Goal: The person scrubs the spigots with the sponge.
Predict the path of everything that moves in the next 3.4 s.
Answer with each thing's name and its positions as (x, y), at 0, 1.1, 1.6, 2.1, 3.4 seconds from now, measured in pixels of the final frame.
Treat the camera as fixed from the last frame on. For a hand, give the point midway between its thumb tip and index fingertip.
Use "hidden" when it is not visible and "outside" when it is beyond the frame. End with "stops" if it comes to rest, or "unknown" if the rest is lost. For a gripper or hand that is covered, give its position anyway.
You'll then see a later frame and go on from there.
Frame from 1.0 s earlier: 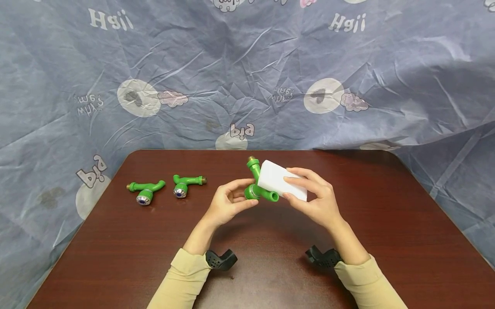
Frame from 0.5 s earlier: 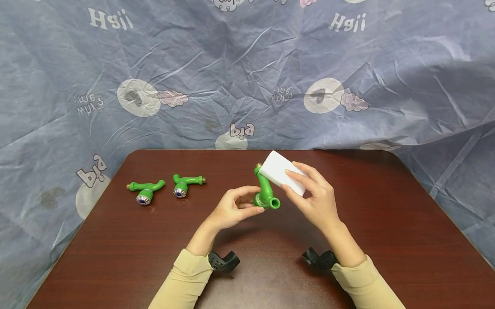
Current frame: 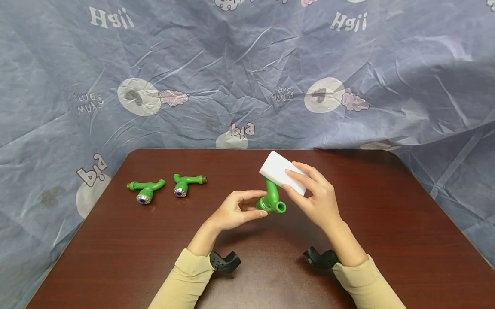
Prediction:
green spigot: (271, 197) (246, 171) (234, 169) (229, 176) (227, 185)
left hand: (272, 205) (251, 182) (238, 178) (233, 183) (233, 191)

